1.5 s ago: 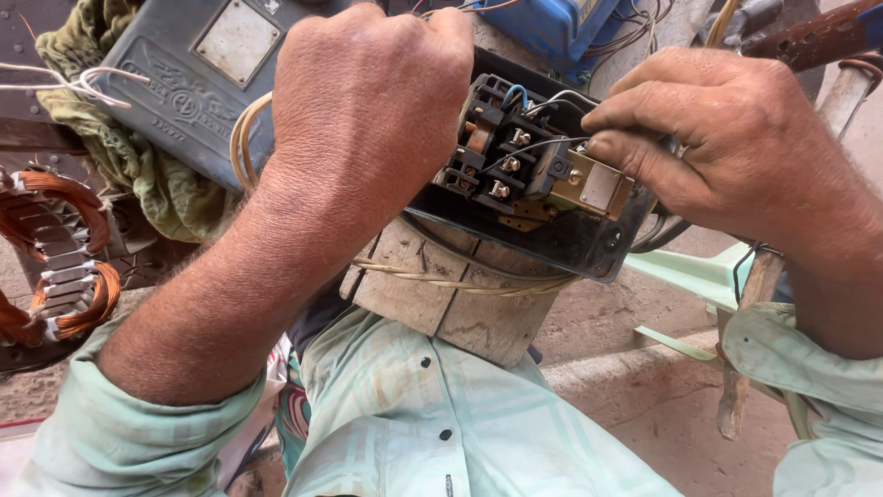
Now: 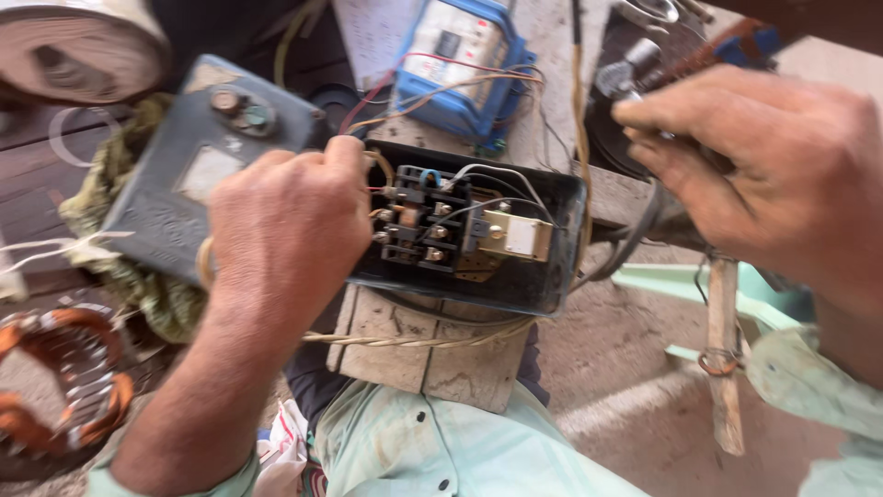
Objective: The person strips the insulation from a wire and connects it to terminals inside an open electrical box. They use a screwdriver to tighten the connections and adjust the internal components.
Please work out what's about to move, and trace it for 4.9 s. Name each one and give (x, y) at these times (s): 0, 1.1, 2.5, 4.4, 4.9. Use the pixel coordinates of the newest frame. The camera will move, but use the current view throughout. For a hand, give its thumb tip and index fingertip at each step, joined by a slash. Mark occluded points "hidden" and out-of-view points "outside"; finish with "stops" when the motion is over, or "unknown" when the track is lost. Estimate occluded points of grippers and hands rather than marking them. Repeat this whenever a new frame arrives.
twisted beige cable: (407, 342) (413, 407) (405, 467) (240, 373) (245, 353)
left hand: (342, 165)/(332, 182) (258, 344)/(233, 314) (286, 418)/(282, 403) outside unknown
right hand: (636, 144)/(631, 113) (776, 378)/(792, 338) outside/(393, 488) (201, 426)/(178, 451) (207, 421)/(179, 423)

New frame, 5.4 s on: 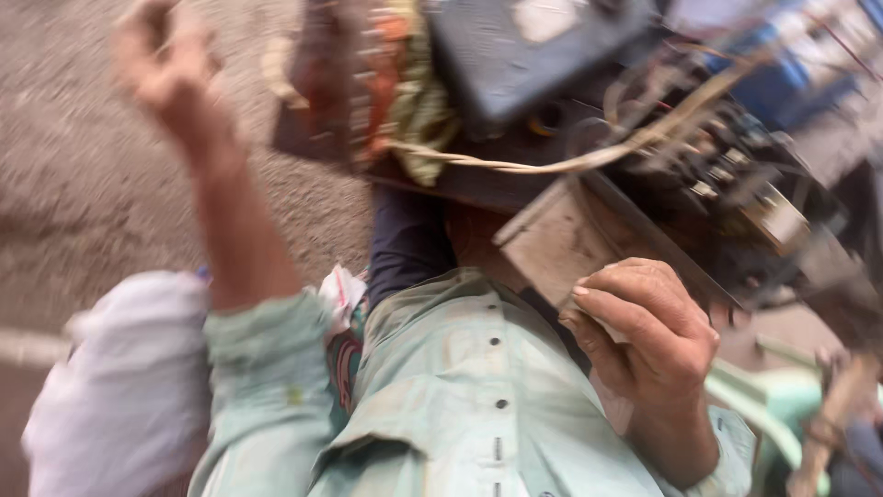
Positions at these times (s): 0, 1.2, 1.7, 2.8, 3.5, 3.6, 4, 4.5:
thin light-grey wire: hidden (817, 266) (875, 367) (872, 322) (861, 316) (854, 313) (810, 333) (799, 328)
right hand: (559, 312)/(586, 293) (819, 266)/(837, 266) outside outside (872, 330)/(875, 336) (861, 329)/(864, 334) (809, 353)/(823, 354) (810, 340)/(826, 347)

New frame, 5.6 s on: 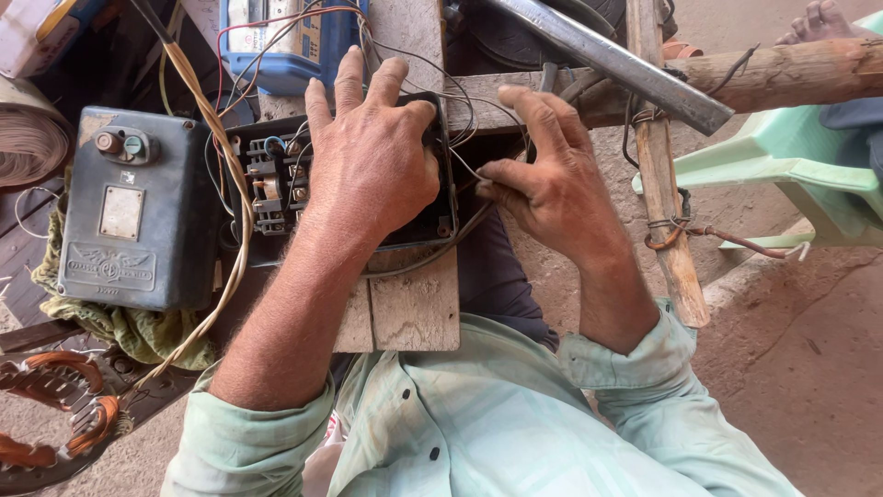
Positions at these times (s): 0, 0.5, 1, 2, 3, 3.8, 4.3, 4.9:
thin light-grey wire: (476, 174) (478, 159) (460, 146) (201, 185) (202, 142) (209, 126) (220, 106) (262, 72)
left hand: (411, 153)/(424, 122) (422, 151)/(429, 139) (249, 192)/(249, 191) (178, 200)/(153, 196) (154, 144)/(150, 147) (150, 118)/(172, 159) (171, 108)/(168, 120) (190, 132)/(193, 115)
right hand: (474, 196)/(484, 178) (479, 169)/(497, 159) (477, 158)/(467, 137) (226, 185)/(231, 167) (226, 147)/(230, 129) (236, 130)/(233, 109) (249, 112)/(252, 91) (270, 76)/(282, 64)

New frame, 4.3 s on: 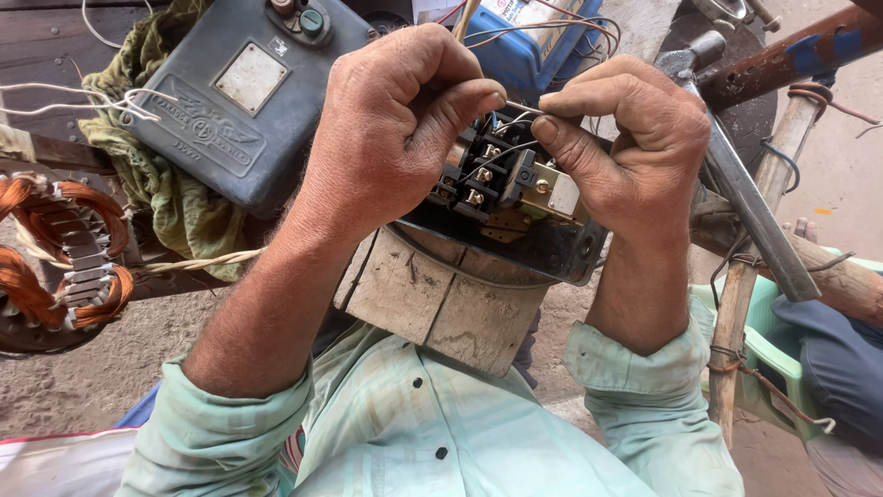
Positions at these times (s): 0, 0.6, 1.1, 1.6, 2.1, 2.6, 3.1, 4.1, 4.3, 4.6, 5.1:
thin light-grey wire: (527, 109) (566, 95) (571, 98) (576, 90) (560, 112) (597, 78) (685, 138) (633, 141) (624, 141) (610, 142) (598, 175)
left hand: (497, 88)/(474, 92) (455, 103)/(473, 90) (465, 129)/(491, 97) (462, 140)/(496, 120) (475, 144)/(495, 121) (393, 119)/(383, 91) (378, 173)/(371, 166) (269, 306)/(254, 304) (254, 318)/(239, 319) (276, 294)/(255, 287) (294, 160)/(276, 143)
right hand: (534, 124)/(557, 111) (576, 105)/(590, 101) (578, 113)/(587, 105) (588, 107)/(593, 107) (580, 121)/(583, 122) (609, 94)/(619, 94) (706, 108)/(716, 109) unknown

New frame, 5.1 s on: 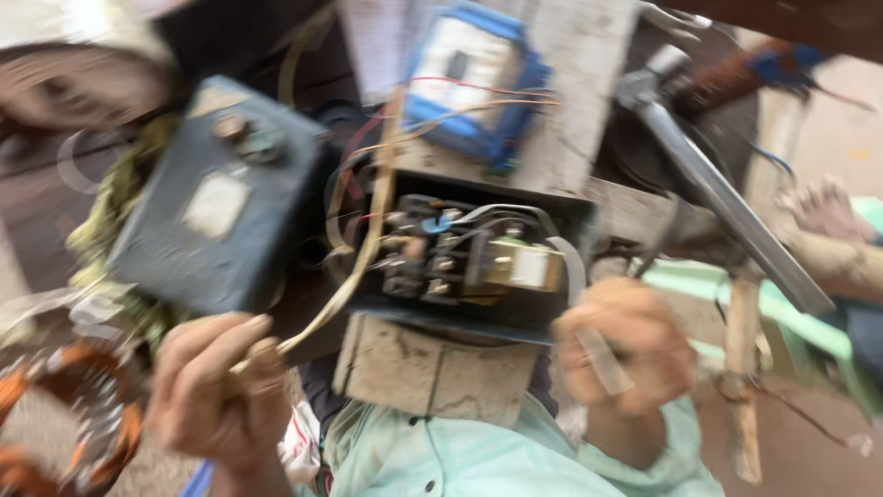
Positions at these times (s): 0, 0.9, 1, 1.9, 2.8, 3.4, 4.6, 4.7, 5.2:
thin light-grey wire: (574, 283) (585, 207) (585, 207) (585, 207) hidden hidden hidden hidden hidden
yellow-handled screwdriver: hidden hidden hidden hidden (426, 257) (400, 241) (389, 240) (389, 240) (387, 212)
left hand: (267, 334)/(248, 319) (394, 350)/(372, 338) (391, 366)/(369, 357) (334, 387)/(318, 383) (393, 260)/(375, 229) (368, 247)/(386, 187) (346, 229)/(342, 196) (313, 224)/(291, 189) (318, 262)/(305, 215)
right hand: (572, 321)/(590, 310) (617, 169)/(625, 156) (597, 161)/(610, 154) (591, 134)/(614, 122) (421, 275)/(450, 233) (407, 238)/(409, 224) (419, 252)/(414, 224) (410, 264)/(420, 226) (405, 228)/(408, 194)

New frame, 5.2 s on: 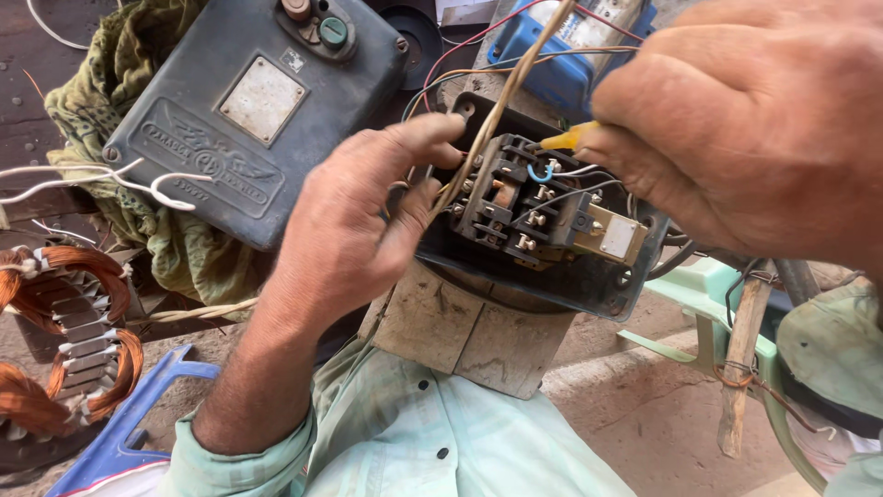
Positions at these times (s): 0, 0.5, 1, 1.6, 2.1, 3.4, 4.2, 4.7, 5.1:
twisted beige cable: (453, 186) (453, 186) (453, 186) (453, 186) (453, 186) (419, 232) (421, 257) (440, 276) (479, 276)
yellow-handled screwdriver: (575, 137) (576, 123) (607, 150) (615, 146) (621, 145) (610, 162) (602, 181) (617, 204) (631, 191)
left hand: (433, 186)/(451, 124) (441, 188)/(464, 109) (450, 190)/(465, 152) (546, 198)/(558, 166) (556, 187)/(560, 161) (457, 205)/(470, 199) (458, 228)/(472, 225) (479, 263)/(486, 257) (531, 236)/(545, 207)
right hand: (593, 159)/(619, 118) (591, 158)/(603, 101) (597, 179)/(640, 134) (607, 177)/(656, 136) (617, 176)/(666, 136) (620, 190)/(661, 156) (631, 215)/(636, 188) (634, 237)/(648, 209) (626, 209)/(664, 181)

